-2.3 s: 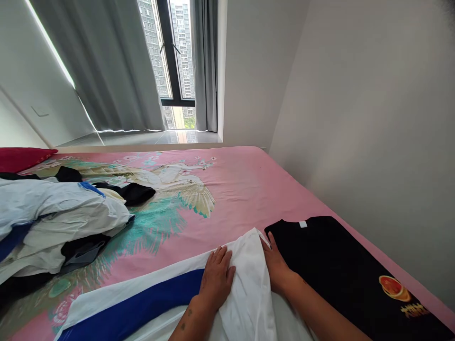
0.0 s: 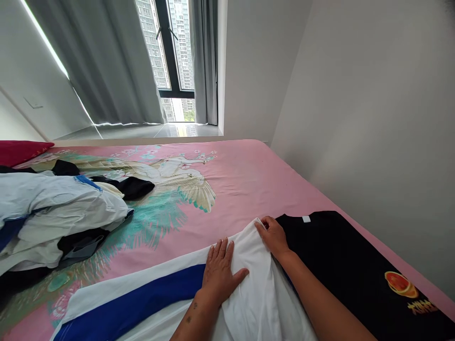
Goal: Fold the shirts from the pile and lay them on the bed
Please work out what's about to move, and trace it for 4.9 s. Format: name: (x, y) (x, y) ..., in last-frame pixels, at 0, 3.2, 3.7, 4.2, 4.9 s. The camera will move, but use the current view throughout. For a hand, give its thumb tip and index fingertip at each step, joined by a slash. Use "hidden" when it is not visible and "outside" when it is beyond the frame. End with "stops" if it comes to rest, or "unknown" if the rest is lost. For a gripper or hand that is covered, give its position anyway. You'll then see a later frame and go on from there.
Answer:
white polo shirt with blue collar and trim: (196, 299) outside outside outside outside

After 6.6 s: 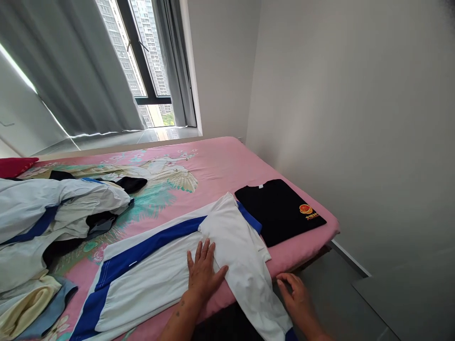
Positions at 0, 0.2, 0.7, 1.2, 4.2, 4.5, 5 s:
white polo shirt with blue collar and trim: (181, 267) (184, 267) (186, 265) (182, 265) (185, 260) (185, 250) (189, 244)
left hand: (221, 265)/(216, 244) (234, 283)/(237, 267) (237, 291)/(241, 269) (239, 305)/(242, 269) (129, 264)/(133, 258) (197, 266)/(200, 258) (200, 251)/(208, 249)
right hand: (280, 280)/(277, 280) (270, 283)/(272, 290) (274, 277)/(275, 284) (284, 320)/(285, 322) (227, 254)/(225, 253) (228, 210)/(225, 210) (226, 206)/(225, 207)

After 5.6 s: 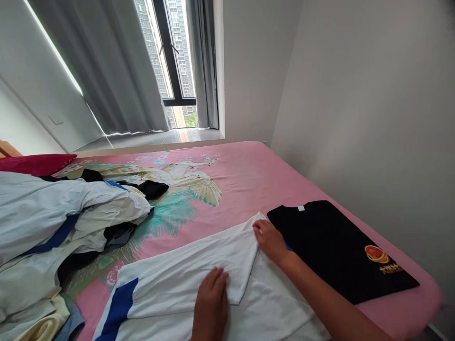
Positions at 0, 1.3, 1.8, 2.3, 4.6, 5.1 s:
white polo shirt with blue collar and trim: (217, 284) (208, 308) (211, 307) (223, 305) (265, 261) (270, 267)
left hand: (224, 288)/(229, 276) outside outside/(118, 317) (156, 311)/(163, 285) (287, 261)/(280, 242) (285, 262)/(281, 245)
right hand: (255, 231)/(252, 229) outside/(116, 320) (120, 337)/(123, 311) (166, 310)/(158, 299) unknown

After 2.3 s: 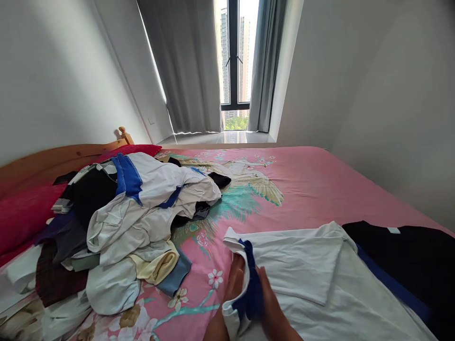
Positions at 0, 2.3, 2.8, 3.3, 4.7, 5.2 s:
white polo shirt with blue collar and trim: (313, 284) (354, 262) (364, 268) (370, 271) (355, 283) (299, 249)
left hand: (245, 268)/(246, 251) (388, 270)/(375, 249) (385, 271)/(375, 252) (429, 312)/(405, 278) (347, 305)/(333, 292) (264, 283)/(279, 277)

